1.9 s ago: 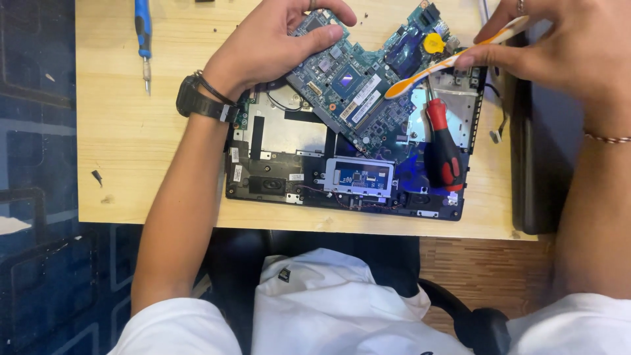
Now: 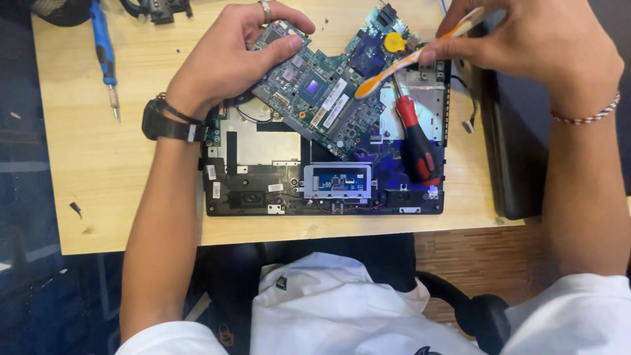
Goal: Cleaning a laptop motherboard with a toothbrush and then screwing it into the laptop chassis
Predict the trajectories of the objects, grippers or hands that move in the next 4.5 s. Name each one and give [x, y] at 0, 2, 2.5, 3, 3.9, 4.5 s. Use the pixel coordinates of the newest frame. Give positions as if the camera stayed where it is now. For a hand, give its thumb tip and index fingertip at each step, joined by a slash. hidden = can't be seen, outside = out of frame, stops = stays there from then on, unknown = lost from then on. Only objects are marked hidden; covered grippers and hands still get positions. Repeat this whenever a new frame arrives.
orange and white toothbrush: [419, 53] [381, 86] [403, 72] [417, 60] [405, 67] [389, 85]
left hand: [301, 40]/[311, 35] [297, 42]/[290, 29] [298, 43]/[309, 31] unknown
right hand: [420, 64]/[438, 36] [383, 92]/[394, 64] [406, 79]/[421, 52] [419, 65]/[436, 35] [405, 79]/[422, 45] [388, 98]/[402, 67]

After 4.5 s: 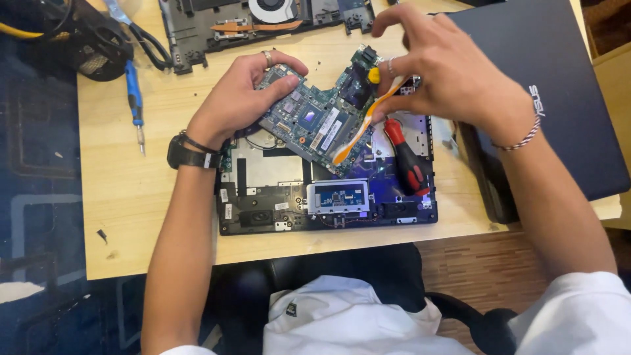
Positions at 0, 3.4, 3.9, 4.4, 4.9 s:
green laptop motherboard: [326, 118] hidden [341, 87] stops
orange and white toothbrush: [375, 110] [392, 63] [366, 67] [321, 75] [330, 77]
right hand: [375, 122]/[384, 95] [424, 62]/[406, 56] unknown

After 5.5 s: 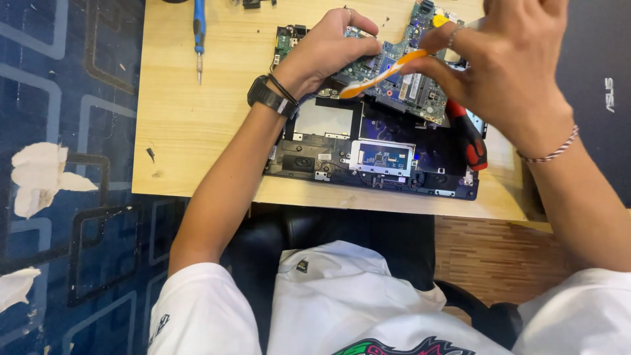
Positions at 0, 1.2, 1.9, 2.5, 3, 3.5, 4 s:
green laptop motherboard: [402, 79] [400, 79] [385, 88] [394, 65] [398, 25] [391, 19] outside
orange and white toothbrush: [397, 66] [407, 67] [396, 53] [483, 15] outside [465, 35] [499, 27]
left hand: [381, 50]/[376, 35] [380, 48]/[377, 37] [374, 48]/[371, 37] [368, 36]/[364, 22] outside outside outside
right hand: [393, 70]/[429, 37] [405, 71]/[437, 49] [386, 56]/[423, 35] [489, 21]/[508, 1] outside [468, 30]/[512, 6] [449, 101]/[521, 52]

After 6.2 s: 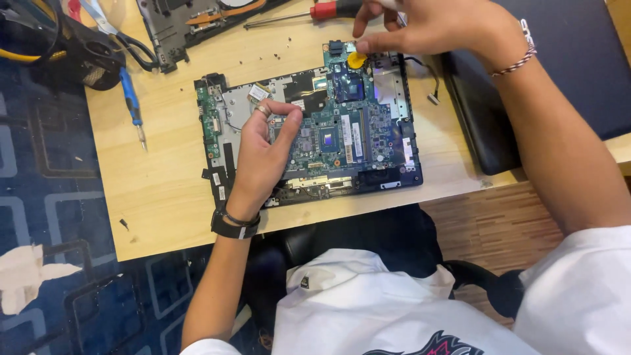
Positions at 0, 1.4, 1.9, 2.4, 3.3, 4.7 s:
green laptop motherboard: [340, 133] [350, 132] [353, 128] [359, 133] [352, 136] [335, 139]
orange and white toothbrush: [389, 4] [329, 5] [328, 19] [338, 22] outside [368, 98]
left hand: [298, 113]/[298, 115] [294, 144]/[290, 129] [292, 142]/[287, 120] [296, 142]/[294, 166] [288, 137]/[292, 113] [308, 67]/[328, 73]
right hand: [360, 48]/[364, 32] [377, 60]/[382, 31] [377, 68]/[389, 41] [384, 75]/[389, 39] [396, 28]/[407, 23] [416, 123]/[425, 100]

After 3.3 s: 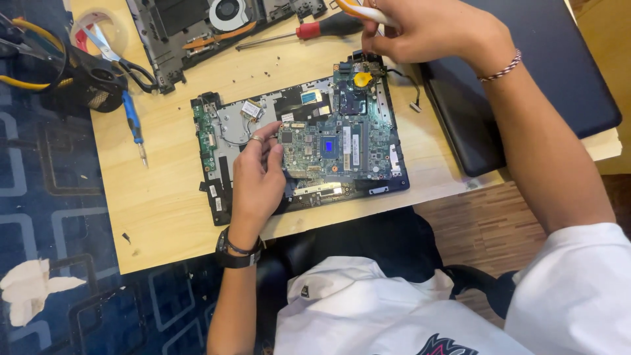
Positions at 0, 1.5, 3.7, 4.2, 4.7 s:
green laptop motherboard: [337, 144] [321, 147] [326, 150] stops
orange and white toothbrush: [363, 11] [353, 109] [328, 37] [200, 71] [170, 181]
large red and black screwdriver: [312, 31] [312, 31] [312, 31] [312, 31] [326, 26]
left hand: [277, 147]/[280, 124] [293, 82]/[312, 87] [192, 47]/[200, 62] [149, 80]/[157, 79] [133, 208]/[142, 204]
right hand: [372, 43]/[381, 37] [398, 129]/[404, 107] [348, 36]/[342, 28] [339, 18]/outside [356, 26]/[351, 3]

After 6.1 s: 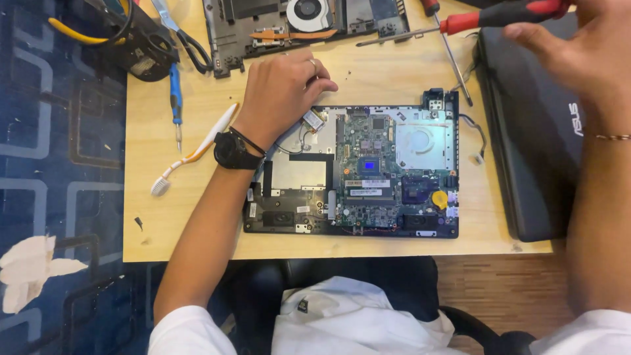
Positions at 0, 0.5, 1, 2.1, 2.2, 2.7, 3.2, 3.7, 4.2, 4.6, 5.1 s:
large red and black screwdriver: [468, 22] [477, 21] [488, 20] [485, 74] [482, 83] [502, 76] [485, 84] [480, 83] [527, 72] [554, 60] [544, 64]
tiny screw: hidden hidden hidden [342, 92] [341, 90] [361, 76] [387, 108] [386, 108] [384, 101] stops
left hand: [337, 84]/[324, 84] [331, 83]/[312, 83] [364, 110]/[338, 95] [367, 105]/[338, 98] [365, 103]/[339, 97] [376, 132]/[357, 57] [363, 132]/[358, 105] [363, 132]/[357, 108] [378, 130]/[373, 99] [384, 119]/[371, 101] [381, 109]/[375, 102]

